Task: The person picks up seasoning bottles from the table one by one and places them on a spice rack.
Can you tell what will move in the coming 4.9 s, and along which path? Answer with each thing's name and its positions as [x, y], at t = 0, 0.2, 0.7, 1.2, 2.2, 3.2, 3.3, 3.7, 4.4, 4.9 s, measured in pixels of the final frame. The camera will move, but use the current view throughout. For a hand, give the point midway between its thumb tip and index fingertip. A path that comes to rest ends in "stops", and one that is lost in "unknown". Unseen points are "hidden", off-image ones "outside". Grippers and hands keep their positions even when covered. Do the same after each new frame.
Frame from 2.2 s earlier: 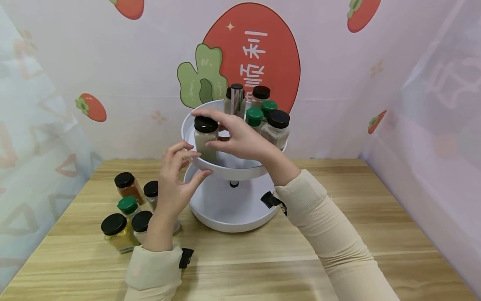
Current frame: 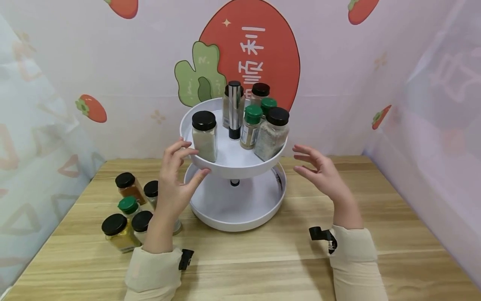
left hand: [198, 162] [198, 161] [198, 161] [198, 161] [192, 159] [116, 192] [113, 197] [111, 213] [118, 226] [118, 227]
right hand: [292, 157] [290, 160] [287, 175] [281, 183] stops

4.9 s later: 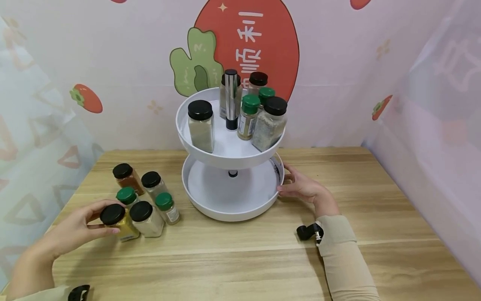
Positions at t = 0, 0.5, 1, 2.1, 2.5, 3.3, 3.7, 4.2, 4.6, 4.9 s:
black-lidded jar of yellow powder: [119, 222] [115, 219] [106, 209] [116, 189] [138, 186] [186, 182] [207, 185] [228, 185] [237, 183] [242, 181]
left hand: [115, 219] [110, 215] [101, 207] [111, 189] [134, 189] [184, 188] [207, 189] [228, 187] [238, 181] [241, 177]

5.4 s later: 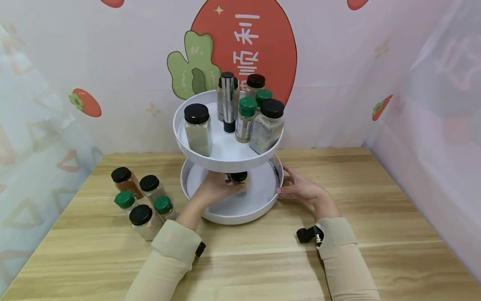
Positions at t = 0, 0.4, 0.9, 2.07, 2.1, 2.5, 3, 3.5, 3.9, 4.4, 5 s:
left hand: [236, 173] [235, 171] [232, 170] [215, 172] [214, 173] [194, 184] [152, 195] [139, 206] [145, 214] [147, 218] [146, 220]

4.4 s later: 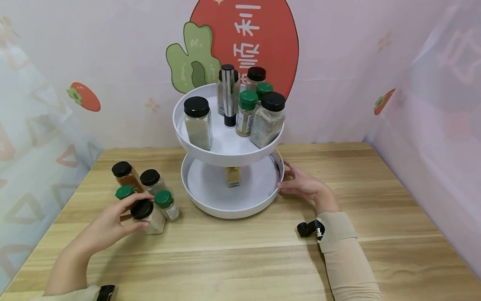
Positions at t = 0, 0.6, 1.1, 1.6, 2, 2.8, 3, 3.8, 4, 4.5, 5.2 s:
black-lidded jar of cream powder: [148, 217] [146, 218] [143, 222] [157, 217] [171, 205] [212, 187] [221, 184] [246, 180] [252, 180] [264, 177] [268, 178]
left hand: [148, 212] [147, 215] [141, 218] [152, 215] [169, 206] [211, 184] [219, 181] [246, 176] [252, 175] [264, 172] [271, 175]

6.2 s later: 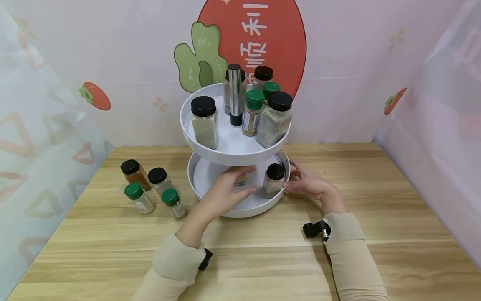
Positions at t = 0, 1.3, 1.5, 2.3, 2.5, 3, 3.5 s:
left hand: [251, 180] [167, 188] [167, 190] [170, 197] stops

